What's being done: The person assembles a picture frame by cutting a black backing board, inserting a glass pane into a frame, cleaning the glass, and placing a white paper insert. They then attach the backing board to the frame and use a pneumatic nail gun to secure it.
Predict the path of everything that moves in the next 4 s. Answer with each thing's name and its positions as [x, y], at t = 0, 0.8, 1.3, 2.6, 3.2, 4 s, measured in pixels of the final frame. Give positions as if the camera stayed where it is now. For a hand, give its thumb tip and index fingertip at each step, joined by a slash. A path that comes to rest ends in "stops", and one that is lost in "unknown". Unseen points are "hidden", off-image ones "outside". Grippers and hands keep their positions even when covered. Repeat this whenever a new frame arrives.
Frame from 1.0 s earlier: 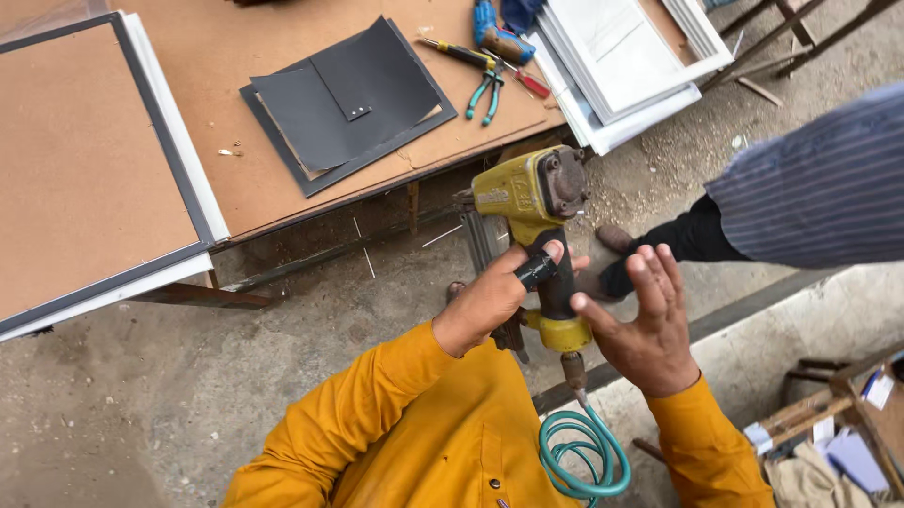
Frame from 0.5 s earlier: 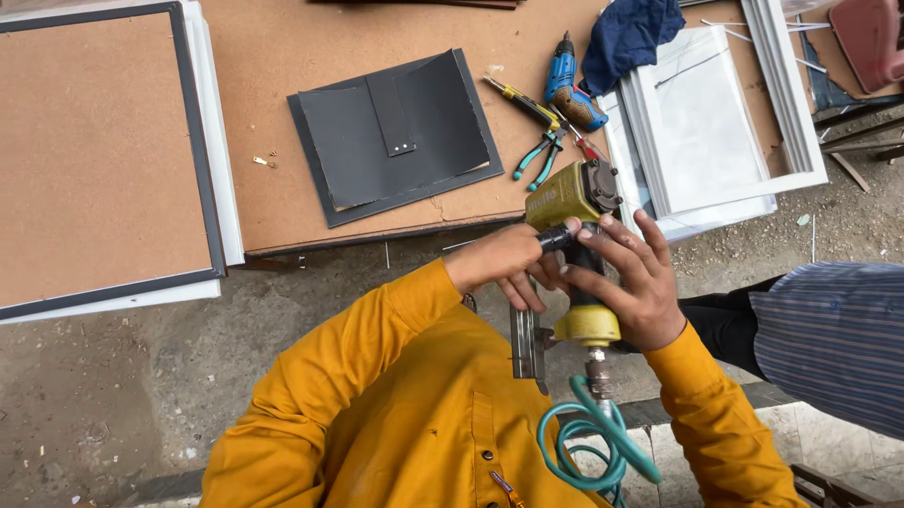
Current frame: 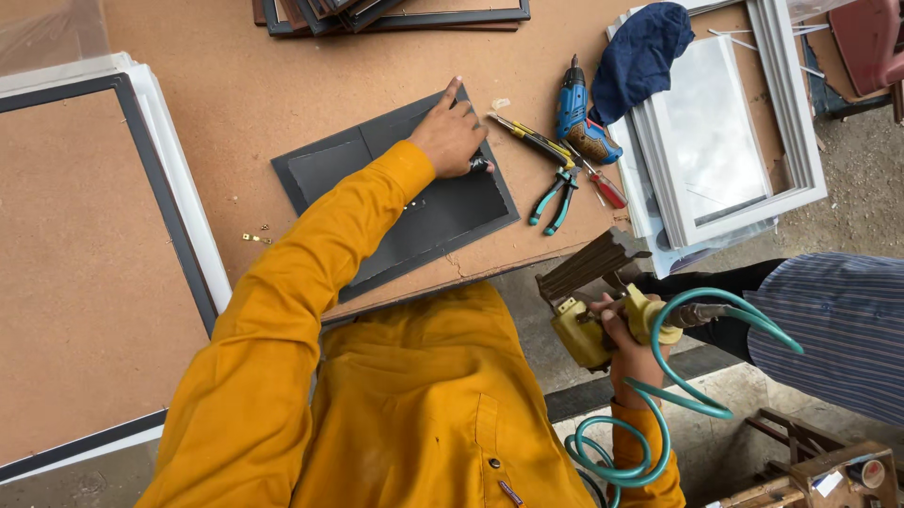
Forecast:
yellow pneumatic nail gun: [600, 313] [536, 134] [492, 125] [528, 116] [421, 131] [412, 131]
black backing board with stand: [410, 205] [407, 211] [418, 227] [413, 202] [383, 184] [374, 168]
left hand: [476, 160]/[481, 130] [443, 134]/[439, 136] [429, 145]/[404, 122] [353, 127]/[345, 117] [377, 206]/[326, 177] [397, 203]/[390, 177]
right hand: [606, 312]/[621, 307] [536, 143]/[557, 121] [492, 141]/[508, 125] [529, 142]/[547, 128] [425, 148]/[435, 132] [424, 147]/[432, 131]

